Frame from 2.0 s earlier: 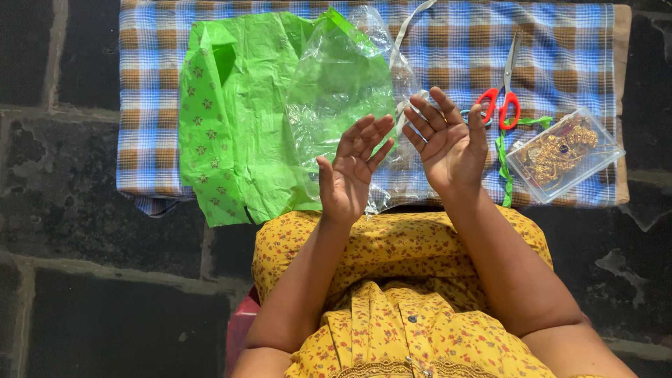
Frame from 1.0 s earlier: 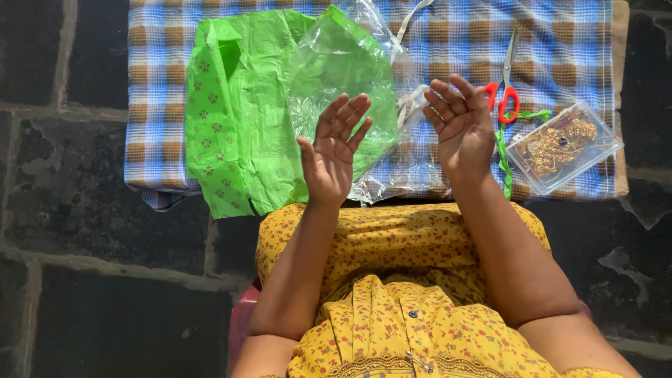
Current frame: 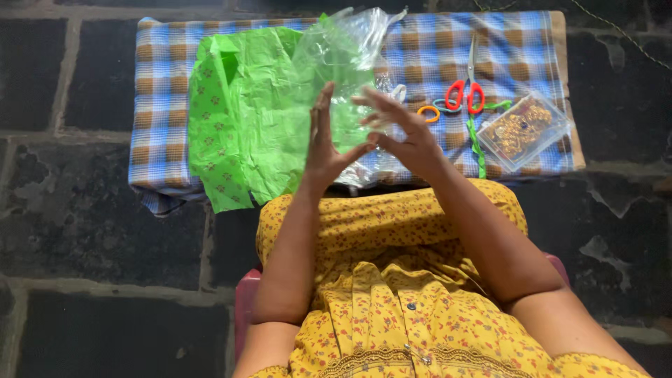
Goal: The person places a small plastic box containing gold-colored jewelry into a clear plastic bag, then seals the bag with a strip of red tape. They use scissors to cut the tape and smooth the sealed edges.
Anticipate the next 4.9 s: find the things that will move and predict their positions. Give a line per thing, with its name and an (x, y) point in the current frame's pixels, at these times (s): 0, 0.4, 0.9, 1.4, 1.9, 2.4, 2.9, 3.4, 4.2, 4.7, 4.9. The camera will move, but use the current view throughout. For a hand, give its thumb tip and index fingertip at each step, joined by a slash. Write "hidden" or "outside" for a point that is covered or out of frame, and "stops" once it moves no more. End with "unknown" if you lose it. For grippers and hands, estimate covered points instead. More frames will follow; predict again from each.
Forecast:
clear plastic box with gold jewelry: (524, 131) (524, 131) (524, 131) (524, 131) (524, 131) (514, 130) (511, 116) (363, 128) (362, 139) stops
clear plastic bag: (346, 89) (288, 96) (262, 106) (222, 111) (242, 98) (283, 90) (277, 92) (268, 95) (268, 95) (268, 95) (284, 95)
left hand: (371, 142)/(330, 91) (249, 104)/(226, 89) (224, 118)/(219, 128) (195, 128)/(162, 137) (286, 102)/(255, 83) (355, 129)/(341, 107) (354, 132)/(342, 111) (344, 128)/(337, 123) (348, 144)/(331, 125) (342, 130)/(330, 107) (291, 102)/(270, 85)
right hand: (375, 135)/(374, 93) (385, 130)/(399, 93) (360, 130)/(361, 110) (344, 109)/(345, 88) (497, 110)/(524, 91) (497, 136)/(551, 129) (521, 115)/(538, 115) (380, 138)/(376, 139) (394, 146)/(405, 131) (394, 178)/(388, 113) (398, 175)/(384, 114)

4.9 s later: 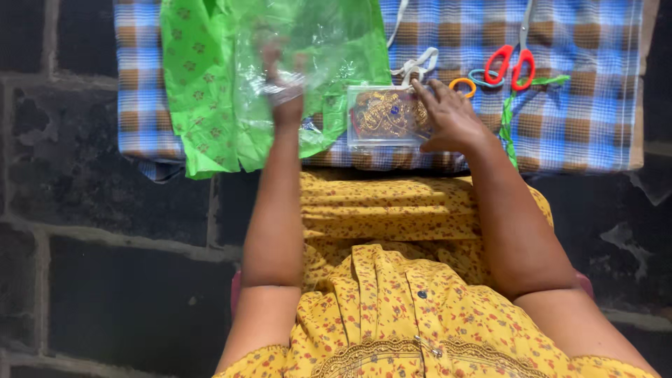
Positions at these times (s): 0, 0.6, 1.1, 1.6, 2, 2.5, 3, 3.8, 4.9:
clear plastic box with gold jewelry: (388, 116) (395, 108) (404, 99) (405, 95) (394, 98) (401, 86) (408, 89) (417, 74) (427, 72)
clear plastic bag: (294, 63) (250, 89) (284, 93) stops
left hand: (302, 57)/(276, 34) (349, 102)/(335, 85) (365, 110)/(350, 111) (372, 110)/(362, 109) (364, 119)/(368, 119) (362, 102)/(364, 64) (369, 97)/(366, 76) (372, 100)/(367, 79) (384, 107)/(366, 93)
right hand: (425, 155)/(418, 78) (427, 139)/(435, 65) (443, 100)/(453, 73) (424, 106)/(443, 75) (407, 105)/(422, 64) (393, 129)/(391, 109) (420, 118)/(418, 107) (421, 106)/(421, 98) (398, 109)/(398, 116)

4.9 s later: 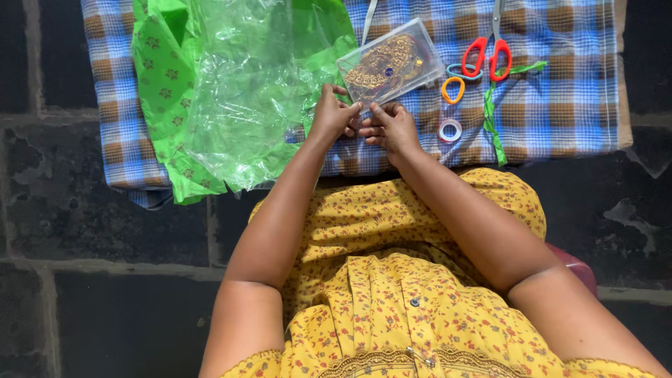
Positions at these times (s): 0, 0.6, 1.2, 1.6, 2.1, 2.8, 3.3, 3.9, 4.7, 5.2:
clear plastic box with gold jewelry: (390, 64) (390, 60) (383, 60) (382, 60) (383, 60) (383, 67) (383, 77) (388, 81) (387, 85) (385, 87)
left hand: (361, 104)/(342, 92) (364, 107)/(320, 56) (366, 106)/(323, 63) (366, 106)/(322, 64) (372, 110)/(325, 55) (330, 62)/(330, 59) (336, 66)/(337, 61) (341, 67)/(340, 61) (327, 87)/(339, 68) (356, 114)/(332, 73)
right hand: (374, 104)/(376, 112) (376, 102)/(380, 105) (376, 101)/(381, 107) (377, 101)/(381, 108) (378, 100)/(382, 111) (393, 109)/(393, 105) (379, 114)/(382, 111) (368, 97)/(350, 75) (447, 73)/(443, 68) (431, 106)/(434, 67)

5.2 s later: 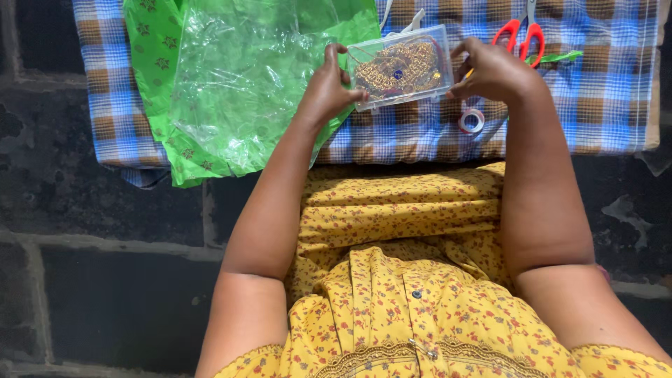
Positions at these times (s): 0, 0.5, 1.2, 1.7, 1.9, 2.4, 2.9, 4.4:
left hand: (368, 97)/(345, 49) (380, 114)/(357, 35) (379, 110)/(353, 34) (377, 107)/(354, 31) (378, 105)/(358, 29) (380, 105)/(358, 29) (385, 97)/(359, 31) (370, 86)/(352, 22)
right hand: (449, 93)/(455, 50) (447, 101)/(445, 21) (434, 98)/(439, 24) (435, 94)/(437, 28) (436, 93)/(438, 32) (434, 84)/(437, 31) (440, 56)/(445, 66) (447, 72)/(461, 32)

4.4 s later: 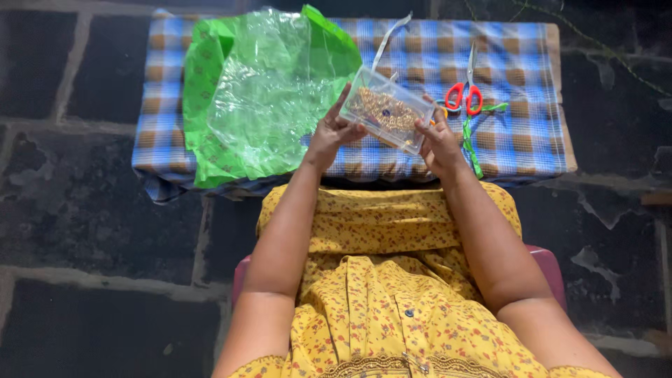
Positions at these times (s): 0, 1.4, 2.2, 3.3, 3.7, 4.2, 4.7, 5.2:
clear plastic box with gold jewelry: (388, 110) (401, 92) (393, 95) (382, 114) (394, 101) (379, 119) (376, 123) (370, 127)
clear plastic bag: (270, 94) (290, 90) (358, 117) (305, 105) (338, 110) (383, 126) (378, 122) (349, 118)
left hand: (361, 125)/(347, 84) (349, 139)/(344, 112) (399, 161)/(387, 130) (307, 129)/(282, 102) (375, 181)/(353, 132) (368, 162)/(360, 147) (357, 112)/(359, 87) (343, 151)/(344, 132)
right hand: (418, 119)/(426, 95) (426, 112)/(433, 102) (410, 115)/(425, 106) (401, 126)/(408, 129) (414, 113)/(415, 116) (396, 132)/(399, 136) (376, 143)/(383, 147) (369, 154)/(386, 164)

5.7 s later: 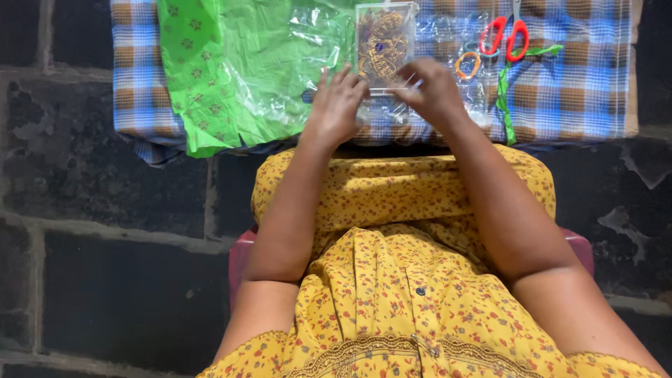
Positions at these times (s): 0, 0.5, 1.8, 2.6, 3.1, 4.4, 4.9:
clear plastic bag: (362, 63) (368, 65) (360, 71) (360, 72) (369, 70) (372, 79) (371, 79)
left hand: (361, 124)/(366, 94) (359, 101)/(358, 104) (372, 103)/(367, 102) (381, 108)/(378, 100) (364, 119)/(365, 111) (353, 146)/(339, 79) (383, 91)/(373, 54)
right hand: (389, 94)/(400, 82) (380, 106)/(387, 104) (386, 100)/(384, 105) (387, 104)/(390, 105) (401, 93)/(400, 97) (442, 88)/(450, 84) (410, 90)/(426, 71)

